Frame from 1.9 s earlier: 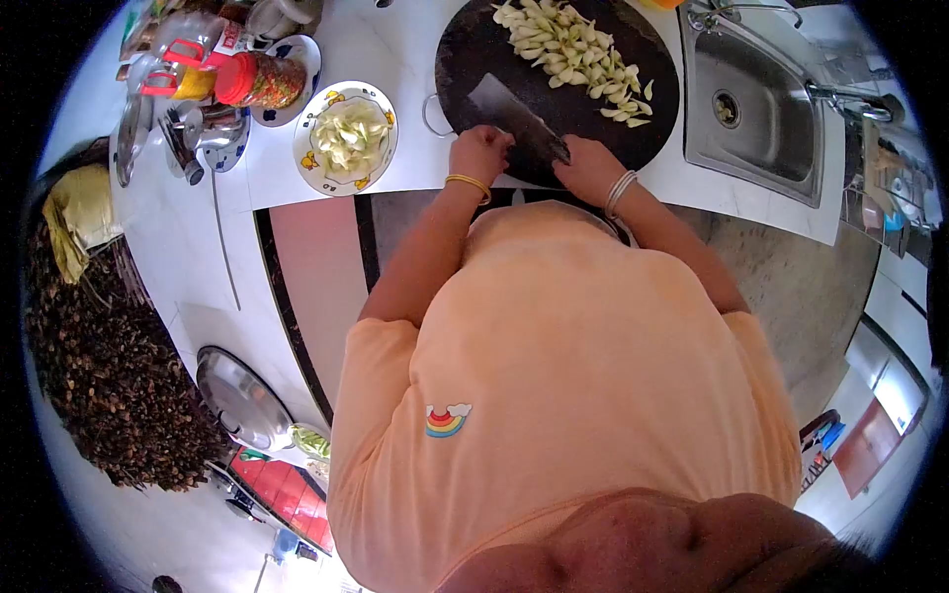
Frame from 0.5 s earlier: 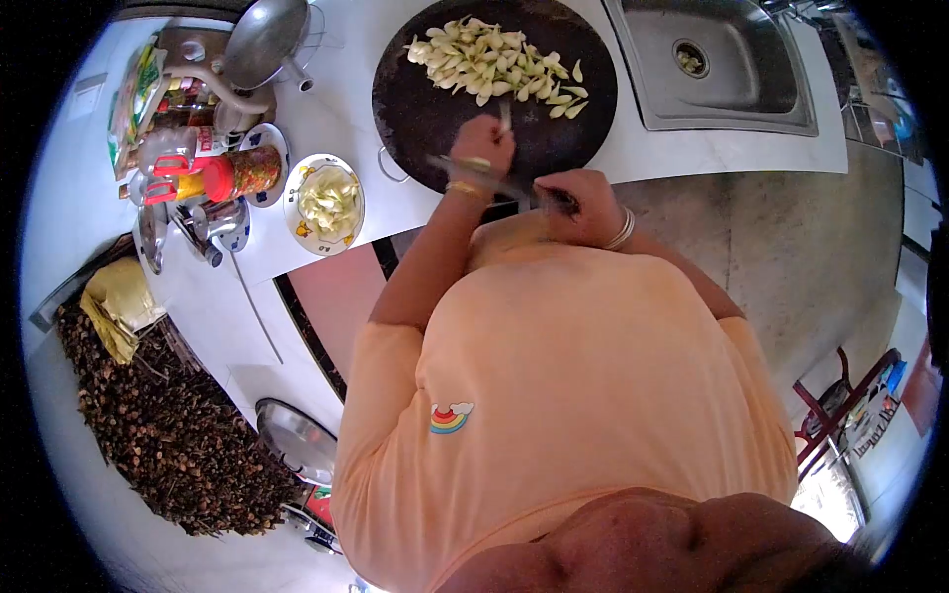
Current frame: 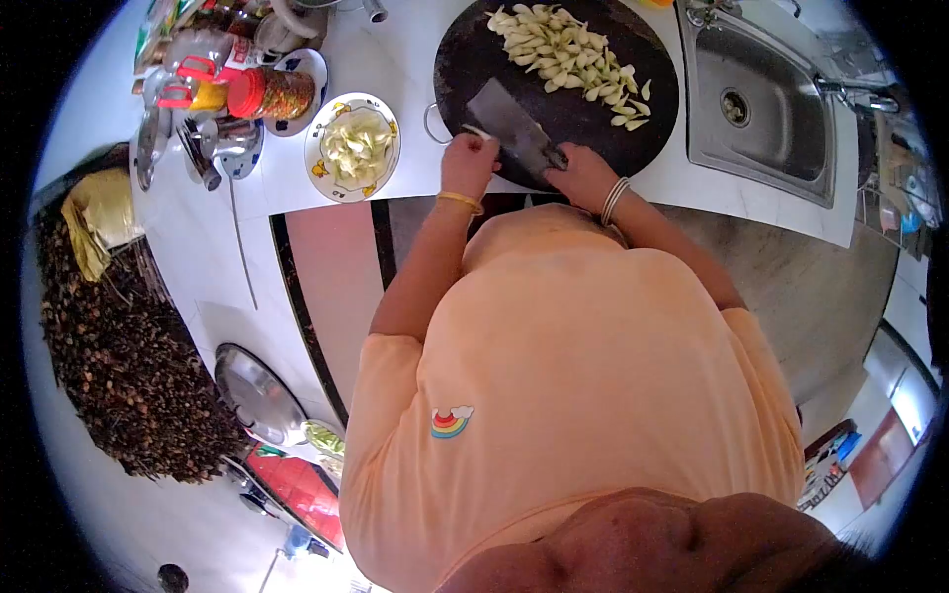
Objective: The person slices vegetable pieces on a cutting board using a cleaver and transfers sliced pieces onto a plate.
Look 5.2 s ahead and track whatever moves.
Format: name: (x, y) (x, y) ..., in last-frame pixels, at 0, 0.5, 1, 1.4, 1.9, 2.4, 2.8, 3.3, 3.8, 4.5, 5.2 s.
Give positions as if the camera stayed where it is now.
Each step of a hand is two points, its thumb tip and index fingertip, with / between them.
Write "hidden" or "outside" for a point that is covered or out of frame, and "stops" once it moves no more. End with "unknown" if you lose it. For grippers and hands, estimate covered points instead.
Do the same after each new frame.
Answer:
steel cleaver: (517, 129) (526, 126) (515, 122) (521, 126) (535, 120) (628, 115) (516, 128) (513, 132) (505, 123) (514, 129) (608, 102)
pale garlic clove: (477, 132) (494, 134) (494, 134) (493, 133) (497, 131) hidden hidden hidden hidden hidden hidden
pale garlic clove: hidden hidden hidden hidden hidden (552, 83) (485, 137) (489, 140) (490, 139) (488, 138) hidden
left hand: (496, 140)/(488, 150) (513, 142)/(504, 153) (509, 142)/(506, 151) (510, 143)/(506, 153) (510, 139)/(502, 149) (559, 95)/(546, 83) (492, 144)/(484, 150) (499, 148)/(489, 160) (502, 143)/(493, 158) (500, 145)/(494, 157) (533, 104)/(518, 106)
right hand: (547, 173)/(557, 164) (564, 171)/(572, 161) (552, 167)/(565, 163) (558, 168)/(569, 166) (561, 174)/(575, 163) (613, 169)/(619, 159) (546, 170)/(553, 160) (549, 174)/(559, 169) (541, 168)/(553, 162) (549, 172)/(560, 172) (599, 159)/(606, 160)

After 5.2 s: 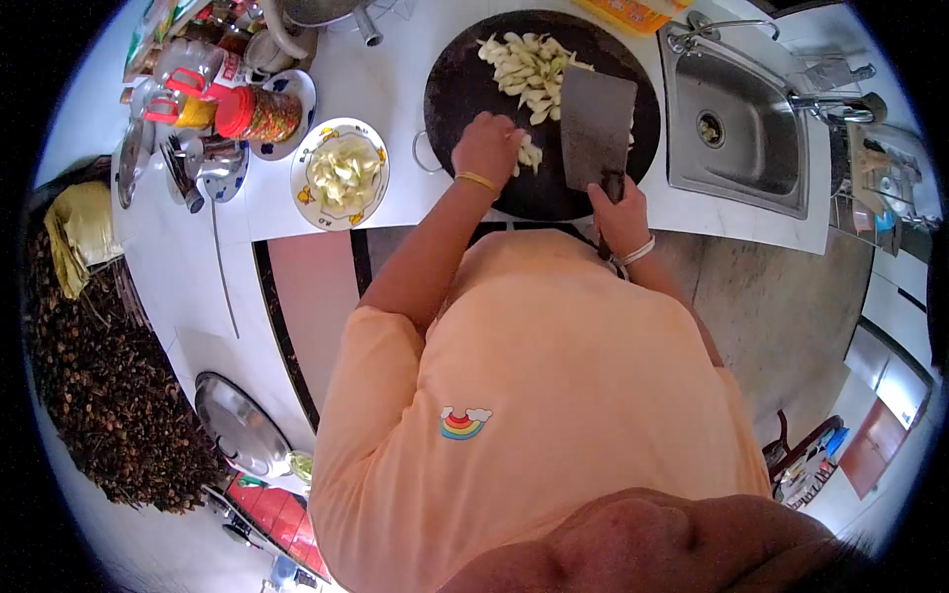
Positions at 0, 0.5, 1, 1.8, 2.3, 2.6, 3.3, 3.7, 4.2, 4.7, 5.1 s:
steel cleaver: (598, 132) (550, 142) (509, 154) (510, 156) (493, 154) (519, 141) (557, 197) (498, 179) (444, 153) (703, 155) (655, 140)
pale garlic clove: (523, 139) (477, 143) (478, 161) (477, 161) (476, 165) hidden hidden hidden hidden hidden hidden
bunch of garlic slices: (529, 156) (529, 156) (529, 156) (529, 156) (529, 156) (529, 156) (529, 150) (485, 149) (360, 148) hidden hidden
handful of garlic cloves: hidden hidden hidden hidden hidden hidden hidden hidden (607, 137) (617, 119) (518, 126)
left hand: (523, 134)/(508, 135) (478, 151)/(466, 155) (492, 169)/(481, 180) (487, 167)/(483, 182) (486, 169)/(481, 182) (463, 135)/(479, 144) (542, 166)/(532, 127) (495, 148)/(492, 127) (374, 145)/(354, 136) (631, 152)/(640, 138) (524, 164)/(539, 145)
right hand: (589, 188)/(594, 189) (569, 193)/(576, 189) (543, 201)/(554, 195) (544, 204)/(550, 195) (524, 191)/(535, 182) (540, 192)/(552, 197) (542, 236)/(549, 246) (484, 219)/(491, 229) (462, 203)/(472, 207) (686, 193)/(688, 206) (654, 186)/(657, 195)

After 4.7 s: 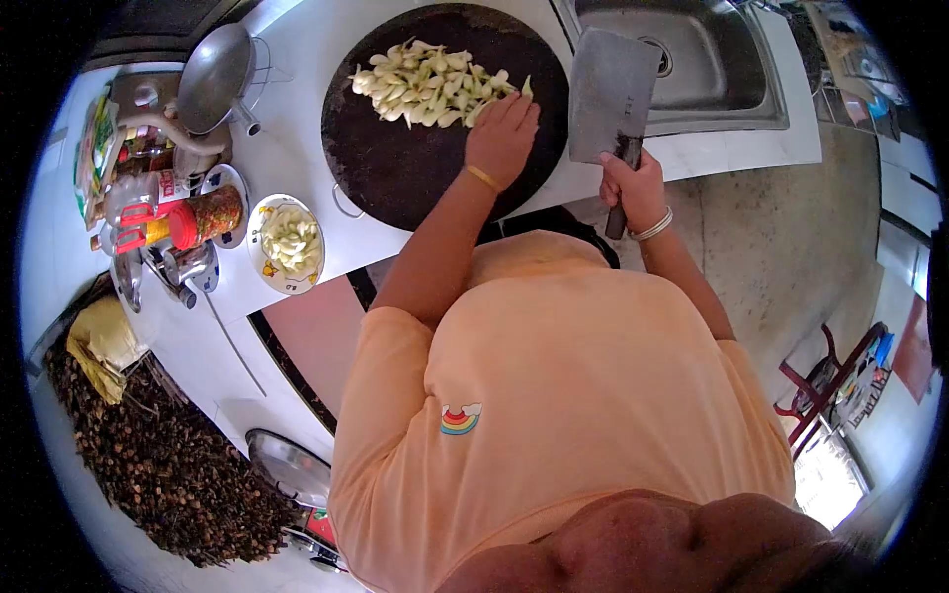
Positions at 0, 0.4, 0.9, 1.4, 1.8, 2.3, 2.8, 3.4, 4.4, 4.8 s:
steel cleaver: (612, 102) (550, 108) (503, 128) (467, 160) (479, 150) (475, 163) (484, 162) (483, 153) (472, 172) (476, 176)
handful of garlic cloves: (500, 101) (407, 150) (397, 171) hidden hidden hidden hidden hidden hidden hidden
pale garlic clove: hidden hidden (378, 224) (404, 198) (449, 167) (460, 173) (462, 173) hidden hidden hidden
pale garlic clove: hidden hidden hidden (397, 167) (397, 167) (397, 167) (397, 167) (414, 158) (446, 173) (441, 178)
left hand: (533, 128)/(538, 109) (426, 184)/(433, 161) (385, 208)/(370, 207) (411, 190)/(401, 192) (460, 176)/(454, 190) (473, 178)/(471, 194) (472, 178)/(472, 188) (421, 158)/(408, 165) (451, 179)/(444, 187) (447, 182)/(440, 194)
right hand: (604, 155)/(613, 169) (564, 160)/(573, 167) (527, 179)/(536, 180) (506, 203)/(523, 198) (519, 191)/(532, 183) (519, 203)/(534, 189) (530, 197)/(540, 193) (518, 193)/(535, 195) (511, 208)/(524, 206) (513, 210)/(527, 211)

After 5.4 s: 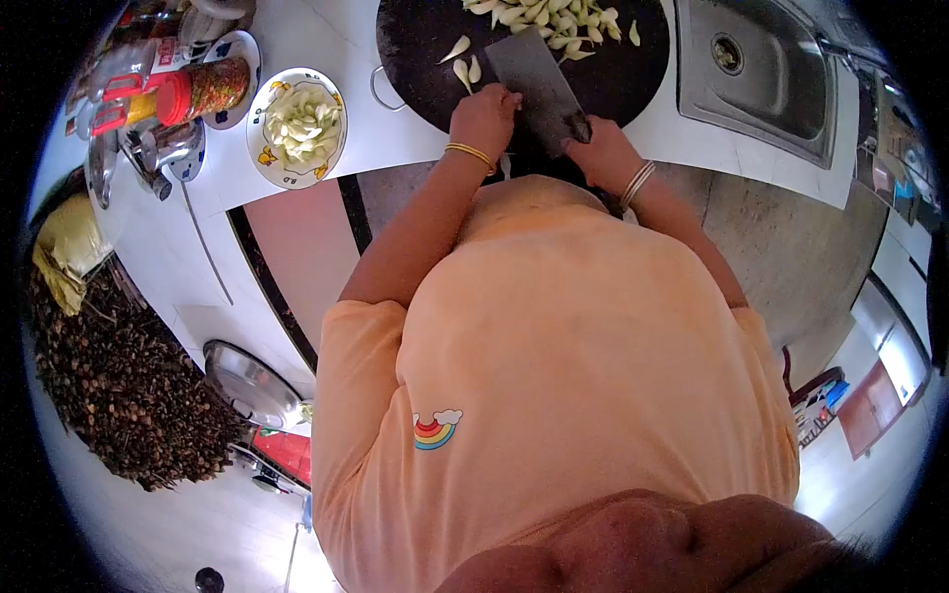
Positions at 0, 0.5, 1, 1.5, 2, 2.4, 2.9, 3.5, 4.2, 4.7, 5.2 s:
steel cleaver: (537, 93) (545, 91) (549, 88) (555, 91) (539, 81) (520, 104) (531, 96) (524, 93) (533, 88) (516, 98) (497, 92)
pale garlic clove: (461, 73) (467, 62) (510, 84) (515, 91) (506, 87) hidden hidden hidden hidden hidden hidden
pale garlic clove: (474, 70) (474, 70) (474, 70) (474, 70) (474, 70) (464, 96) (505, 120) (492, 114) hidden hidden hidden
pale garlic clove: (457, 47) (457, 47) (457, 47) (457, 47) (457, 47) (457, 47) (457, 47) (457, 47) (450, 42) (479, 105) (484, 112)
left hand: (519, 99)/(504, 109) (480, 66)/(464, 69) (525, 95)/(505, 103) (523, 95)/(506, 103) (513, 96)/(497, 100) (460, 78)/(442, 78) (496, 104)/(479, 110) (493, 104)/(484, 114) (455, 36)/(442, 39) (486, 105)/(472, 119) (487, 105)/(473, 123)
right hand: (563, 139)/(575, 141) (572, 147)/(587, 151) (580, 142)/(590, 143) (576, 145)/(587, 147) (556, 138)/(567, 133) (560, 160)/(574, 158) (568, 151)/(582, 151) (570, 144)/(580, 139) (564, 142)/(577, 143) (554, 149)/(568, 142) (539, 141)/(554, 132)

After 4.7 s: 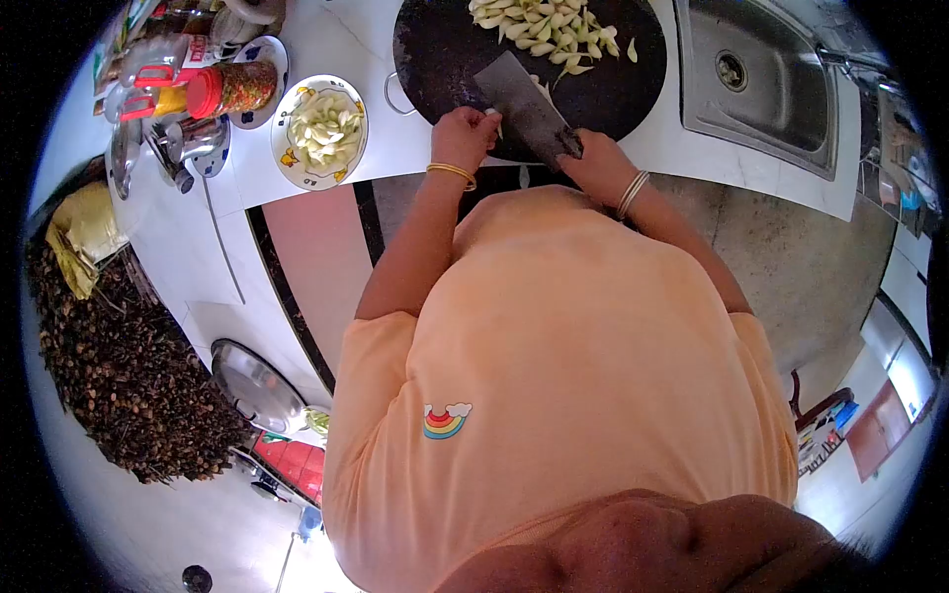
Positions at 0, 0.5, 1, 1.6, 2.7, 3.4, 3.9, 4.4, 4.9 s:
steel cleaver: (526, 110) (508, 104) (524, 109) (537, 92) (554, 138) (359, 134) (587, 59) (588, 81) (557, 101)
bunch of garlic slices: (543, 89) (543, 89) (543, 89) (543, 89) (535, 109) (311, 111) hidden hidden hidden
pale garlic clove: hidden hidden hidden hidden hidden hidden (532, 61) (531, 105) (527, 110)
left hand: (498, 117)/(485, 130) (499, 116)/(486, 133) (496, 117)/(490, 129) (489, 104)/(476, 113) (546, 112)/(540, 78) (329, 116)/(314, 104) (526, 75)/(527, 64) (522, 100)/(515, 105) (527, 105)/(525, 118)
right hand: (561, 158)/(576, 152) (548, 151)/(562, 143) (566, 153)/(576, 150) (557, 143)/(571, 152) (542, 183)/(548, 194) (385, 172)/(402, 170) (589, 118)/(599, 129) (615, 132)/(625, 136) (601, 149)/(613, 139)

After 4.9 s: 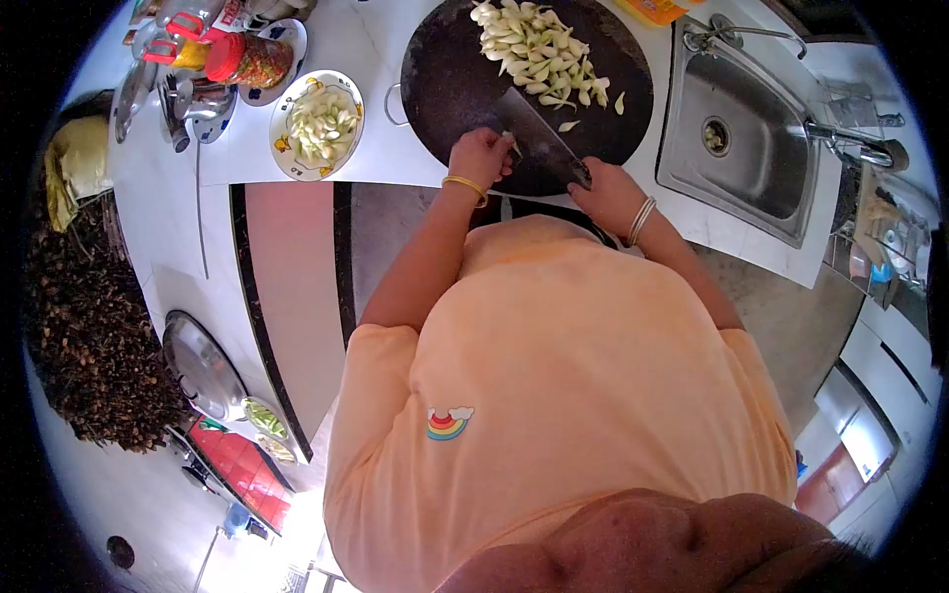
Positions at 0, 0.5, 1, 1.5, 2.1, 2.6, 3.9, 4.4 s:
steel cleaver: (540, 138) (529, 130) (535, 135) (560, 118) (535, 133) (515, 139) (552, 110) (495, 129)
pale garlic clove: (568, 126) (568, 126) (568, 126) (531, 134) (487, 145) (487, 147) hidden hidden
pale garlic clove: hidden hidden hidden hidden hidden hidden (479, 113) (473, 143)
left hand: (512, 138)/(508, 150) (511, 138)/(507, 154) (510, 139)/(507, 151) (522, 129)/(512, 127) (494, 151)/(481, 157) (493, 151)/(484, 160) (480, 129)/(468, 125) (478, 148)/(466, 159)
right hand: (572, 188)/(585, 182) (565, 185)/(578, 181) (572, 181)/(581, 176) (589, 175)/(601, 170) (566, 181)/(575, 178) (549, 185)/(557, 186) (569, 163)/(575, 162) (525, 173)/(538, 170)

